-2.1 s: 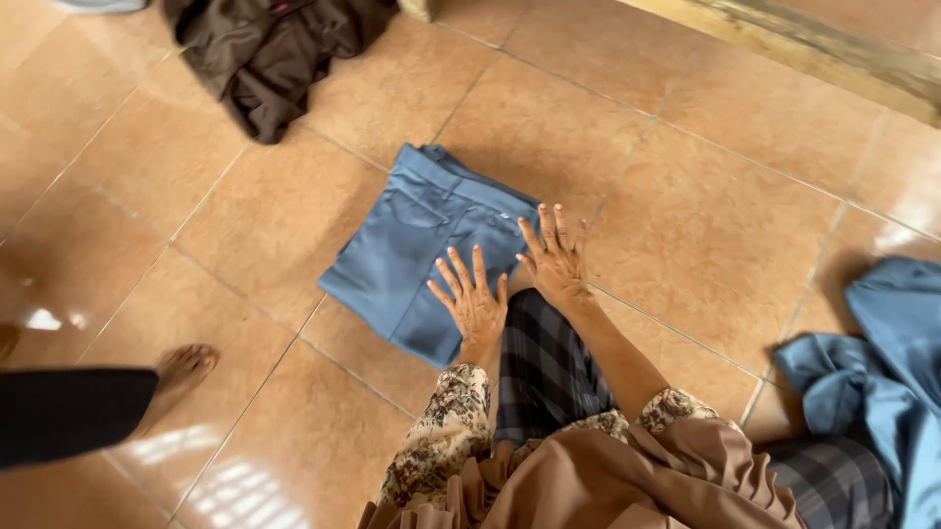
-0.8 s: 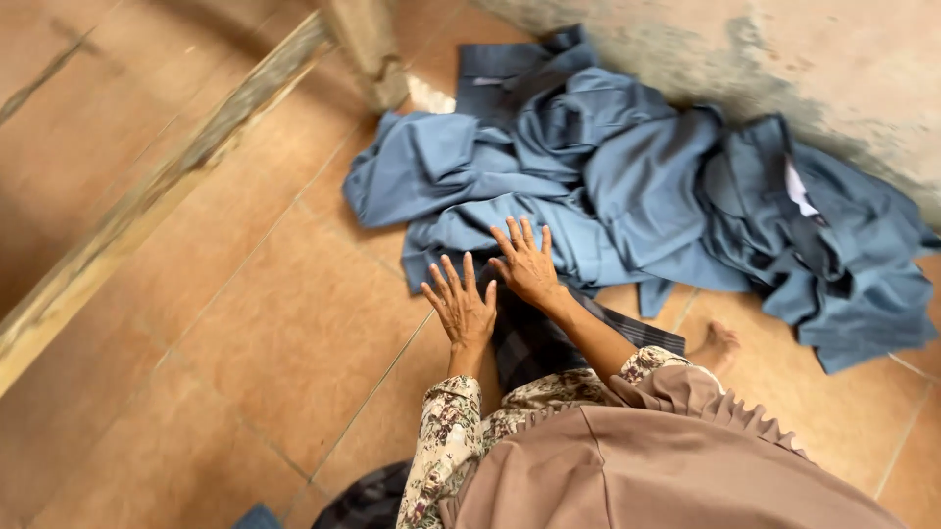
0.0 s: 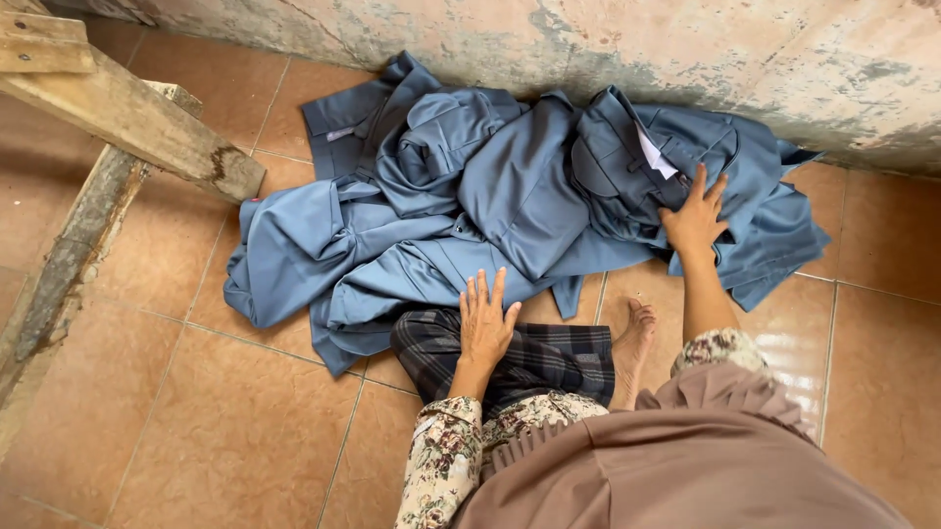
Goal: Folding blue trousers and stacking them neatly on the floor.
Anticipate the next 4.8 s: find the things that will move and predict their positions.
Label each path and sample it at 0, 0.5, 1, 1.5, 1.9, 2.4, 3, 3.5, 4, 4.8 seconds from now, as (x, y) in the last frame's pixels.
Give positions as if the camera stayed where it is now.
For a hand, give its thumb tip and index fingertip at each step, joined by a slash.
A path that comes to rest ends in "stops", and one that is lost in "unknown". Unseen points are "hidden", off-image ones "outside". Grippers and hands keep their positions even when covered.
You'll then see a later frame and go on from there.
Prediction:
blue trousers: (688, 169) (601, 180) (539, 230) (544, 222) (502, 261) (506, 293) (444, 372) (374, 431) outside outside
left hand: (518, 306)/(501, 270) (487, 295)/(468, 276) (419, 328)/(403, 314) (428, 336)/(404, 326) (356, 347)/(327, 327) (369, 387)/(375, 380) (285, 460)/(293, 459) outside outside outside
right hand: (663, 215)/(698, 170) (530, 233)/(521, 206) (493, 322)/(471, 298) (485, 285)/(481, 266) (381, 198)/(379, 173) (393, 387)/(381, 377) (386, 456)/(342, 434) outside outside outside

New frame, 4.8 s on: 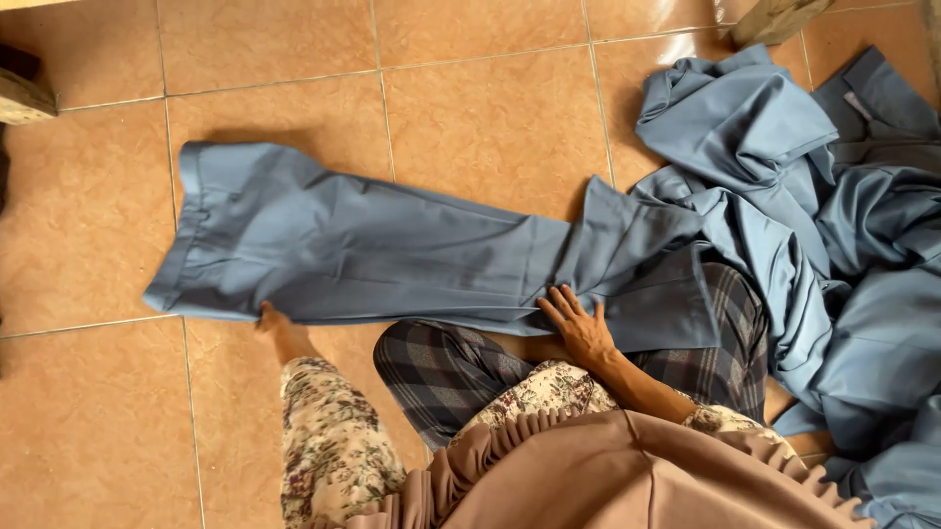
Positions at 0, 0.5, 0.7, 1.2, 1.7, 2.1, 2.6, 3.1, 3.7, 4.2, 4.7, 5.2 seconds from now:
blue trousers: (441, 257) (411, 249) (414, 239) (418, 232) (417, 235) (398, 242) (419, 249) (458, 275) (411, 258) (473, 241) (499, 241) (505, 239)
left hand: (276, 296)/(255, 324) (386, 280)/(380, 260) (472, 285)/(471, 255) (464, 273)/(464, 264) (466, 296)/(466, 282) (469, 301)/(463, 266) (474, 313)/(489, 278) (565, 378)/(574, 315) (469, 318)/(452, 297) (531, 324)/(509, 269) (569, 345)/(550, 336) (463, 287)/(445, 301)
right hand: (555, 327)/(539, 299) (524, 236)/(521, 222) (581, 166)/(580, 142) (586, 165)/(584, 151) (669, 225)/(662, 203) (612, 232)/(633, 231) (676, 216)/(695, 204) (687, 211)/(696, 174) (554, 267)/(576, 241) (609, 225)/(619, 207) (440, 288)/(458, 250) (491, 332)/(493, 283)

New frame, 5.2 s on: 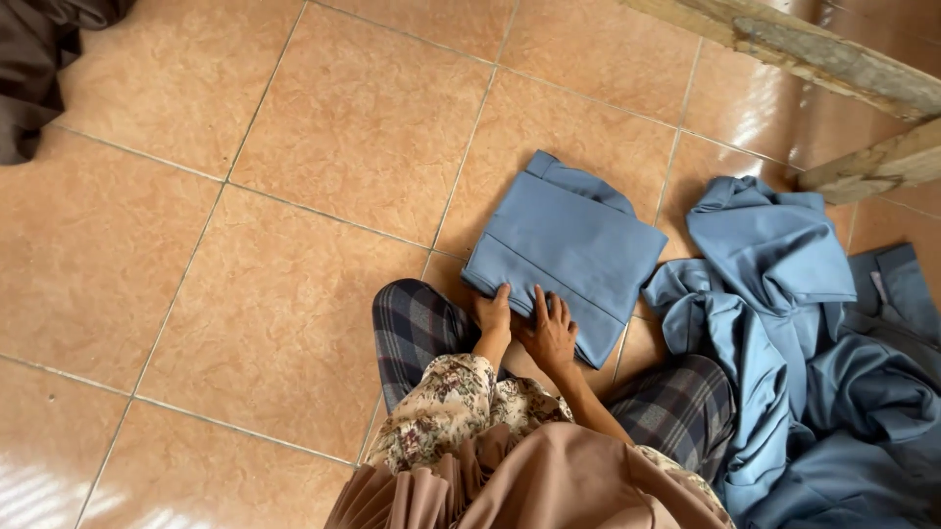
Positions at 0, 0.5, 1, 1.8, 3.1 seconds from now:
blue trousers: (566, 253) (574, 220) (582, 290) (575, 261) (565, 279)
left hand: (510, 278)/(482, 284) (478, 258)/(478, 261) (528, 307)/(492, 310) (494, 248)/(488, 247) (525, 312)/(517, 313)
right hand: (518, 328)/(540, 286) (597, 223)/(601, 218) (632, 321)/(629, 332) (590, 174)/(610, 166) (634, 307)/(633, 306)

